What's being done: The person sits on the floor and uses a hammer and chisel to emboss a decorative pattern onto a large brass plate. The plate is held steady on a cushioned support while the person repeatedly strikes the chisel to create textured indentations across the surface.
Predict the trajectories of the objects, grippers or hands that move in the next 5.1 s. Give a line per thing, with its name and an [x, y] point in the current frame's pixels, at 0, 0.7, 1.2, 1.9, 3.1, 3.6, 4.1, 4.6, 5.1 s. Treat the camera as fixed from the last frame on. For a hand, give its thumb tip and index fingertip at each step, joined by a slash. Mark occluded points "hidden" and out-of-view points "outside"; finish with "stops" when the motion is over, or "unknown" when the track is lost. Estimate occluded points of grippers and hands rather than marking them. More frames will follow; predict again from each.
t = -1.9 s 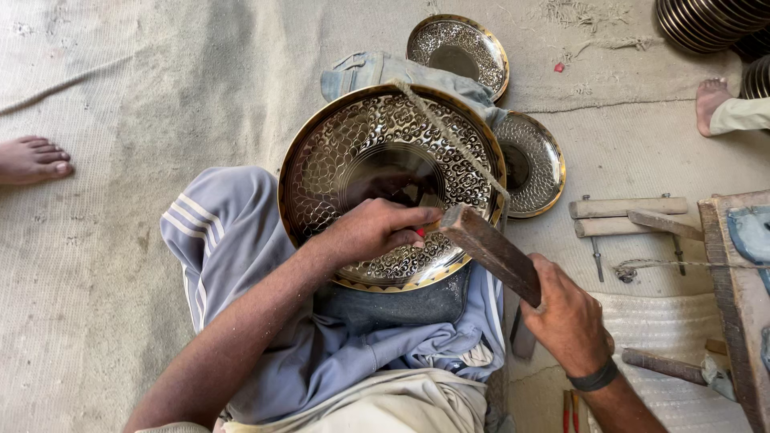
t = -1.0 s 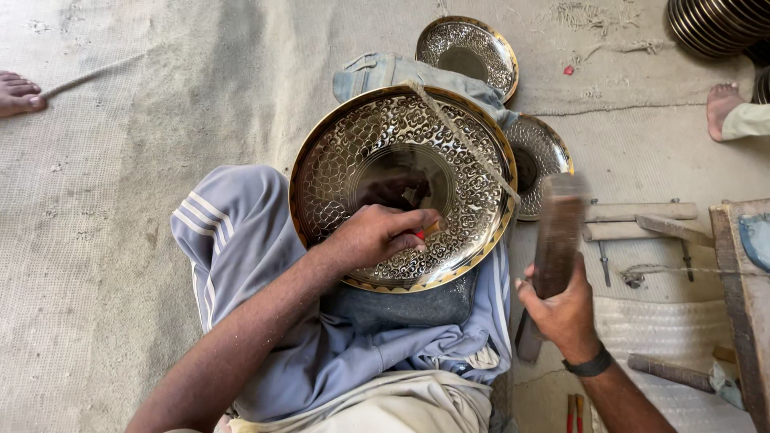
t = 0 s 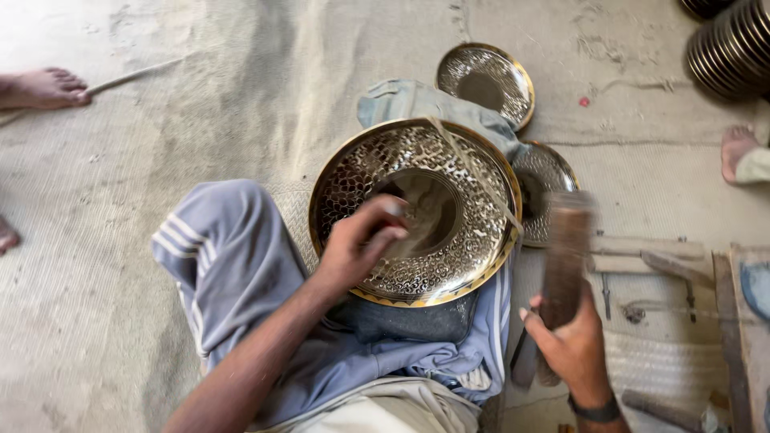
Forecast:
wooden block mallet: [563, 274] [442, 181] [434, 213] [430, 215] [426, 198] [421, 204] [541, 319] [494, 324] [514, 326]
small chisel with red band: [395, 220] [361, 251] [359, 248] [361, 247] [358, 246] [360, 246] [420, 259] [429, 273] [427, 273]
left hand: [402, 233]/[401, 212] [372, 258]/[356, 237] [370, 254]/[354, 233] [373, 254]/[352, 229] [367, 253]/[352, 230] [369, 256]/[353, 232] [418, 272]/[441, 248] [417, 288]/[448, 263] [418, 290]/[448, 264]
right hand: [527, 310]/[551, 288] [455, 234]/[463, 164] [487, 237]/[447, 186] [473, 237]/[444, 191] [472, 232]/[450, 174] [466, 236]/[444, 182] [499, 343]/[519, 328] [503, 372]/[525, 334] [501, 364]/[520, 329]

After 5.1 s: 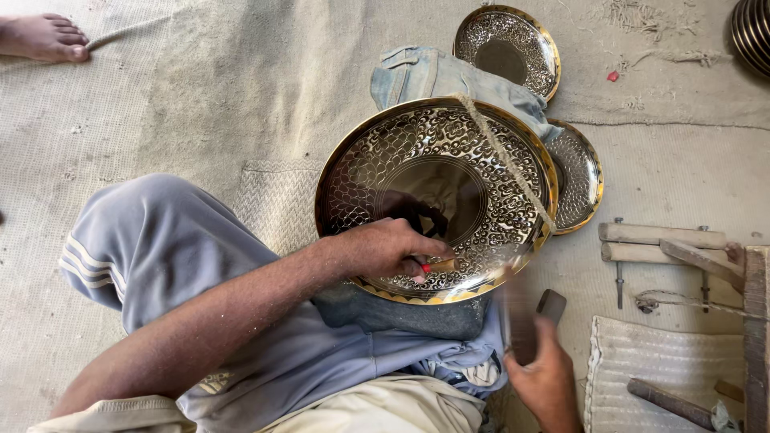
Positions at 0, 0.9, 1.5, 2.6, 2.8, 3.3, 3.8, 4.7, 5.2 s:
wooden block mallet: [520, 315] [532, 305] [504, 302] [564, 225] [563, 251] [503, 295] [533, 302] [530, 305] [524, 309]
small chisel with red band: [434, 266] [433, 269] [437, 265] [430, 243] [444, 262] [442, 264] [447, 262] [458, 268] [463, 272]
left hand: [424, 283]/[456, 256] [428, 280]/[459, 255] [429, 281]/[458, 259] [432, 260]/[449, 224] [441, 279]/[464, 248] [440, 276]/[459, 250] [442, 275]/[463, 250] [451, 279]/[480, 255] [451, 284]/[491, 265]
right hand: [506, 352]/[526, 318] [516, 349]/[533, 321] [517, 347]/[539, 312] [516, 249]/[564, 225] [514, 272]/[551, 252] [522, 334]/[546, 307] [532, 334]/[555, 296] [532, 347]/[561, 311] [531, 342]/[560, 316]

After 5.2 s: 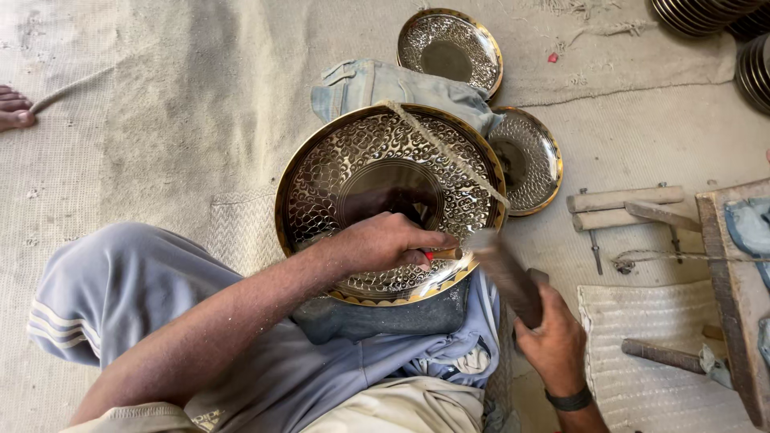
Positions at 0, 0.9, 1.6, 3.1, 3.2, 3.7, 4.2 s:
wooden block mallet: [508, 281] [511, 280] [553, 282] [568, 281] [544, 278] [509, 256] [429, 222]
small chisel with red band: [437, 254] [439, 250] [442, 248] [368, 165] [324, 196] [350, 287] [345, 258]
left hand: [428, 267]/[461, 242] [431, 264]/[460, 238] [433, 266]/[465, 238] [370, 187]/[365, 149] [333, 214]/[323, 173] [358, 282]/[334, 273] [360, 262]/[341, 248]
right hand: [520, 312]/[541, 282] [527, 318]/[551, 283] [516, 314]/[541, 282] [516, 310]/[537, 293] [511, 307]/[528, 288] [489, 301]/[509, 262] [466, 243]/[432, 183]

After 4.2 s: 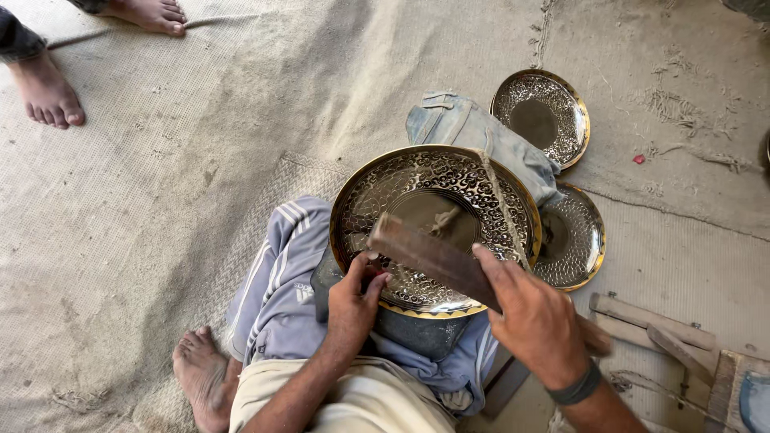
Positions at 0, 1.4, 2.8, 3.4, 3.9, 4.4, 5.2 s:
wooden block mallet: [463, 274] [442, 248] [474, 275] [476, 281] [462, 257] [481, 239] [511, 334]
small chisel with red band: [374, 267] [373, 264] [377, 262] [379, 259] [382, 256] [380, 255] [407, 266]
left hand: [385, 276]/[375, 257] [386, 271]/[374, 249] [385, 270]/[376, 244] [387, 272]/[382, 242] [389, 270]/[384, 242] [385, 268]/[381, 239] [403, 281]/[419, 254]
right hand: [487, 307]/[482, 243] [489, 294]/[476, 229] [485, 296]/[479, 237] [489, 298]/[483, 245] [493, 291]/[482, 247] [491, 281]/[507, 231] [466, 353]/[491, 336]

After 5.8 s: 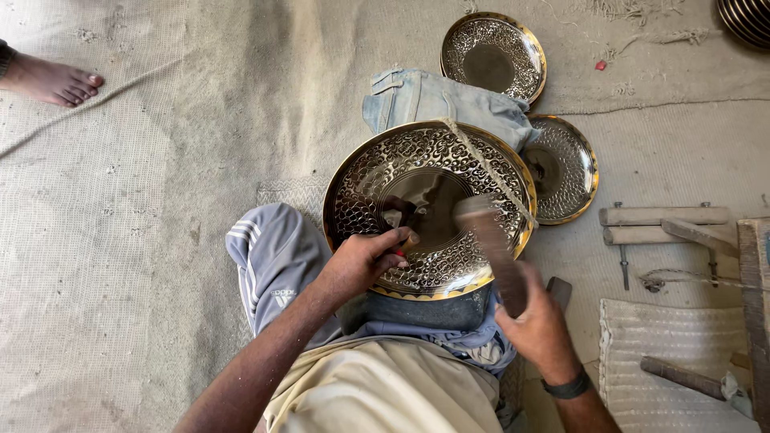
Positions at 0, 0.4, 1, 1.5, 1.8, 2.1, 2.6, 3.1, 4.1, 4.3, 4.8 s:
wooden block mallet: [496, 259] [478, 279] [487, 259] [468, 269] [492, 264] [472, 269] [522, 260] [494, 269] [474, 283] [473, 285] [519, 251]
right hand: [498, 312]/[507, 263] [498, 309]/[510, 263] [499, 306]/[513, 257] [494, 317]/[502, 268] [494, 316]/[505, 267] [491, 310]/[503, 259] [498, 313]/[512, 272] [488, 319]/[504, 275] [493, 323]/[507, 277] [492, 323]/[510, 281] [498, 302]/[510, 263]

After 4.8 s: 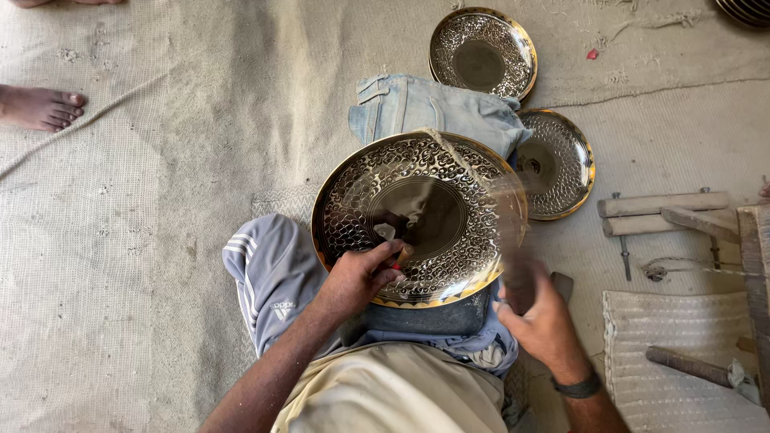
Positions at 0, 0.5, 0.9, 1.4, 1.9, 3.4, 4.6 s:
wooden block mallet: [515, 253] [490, 260] [477, 263] [473, 280] [500, 299] [500, 282] [564, 301]
small chisel with red band: [398, 259] [398, 257] [397, 257] [400, 263] [419, 266] [427, 267] [438, 278]
left hand: [398, 278]/[402, 246] [401, 276]/[404, 242] [400, 277]/[404, 242] [399, 272]/[402, 246] [420, 280]/[430, 256] [426, 284]/[438, 254] [431, 291]/[451, 267]
right hand: [497, 306]/[506, 265] [499, 309]/[505, 258] [501, 314]/[502, 258] [500, 312]/[513, 269] [503, 337]/[524, 302] [524, 320]/[539, 284] [514, 329]/[533, 300]

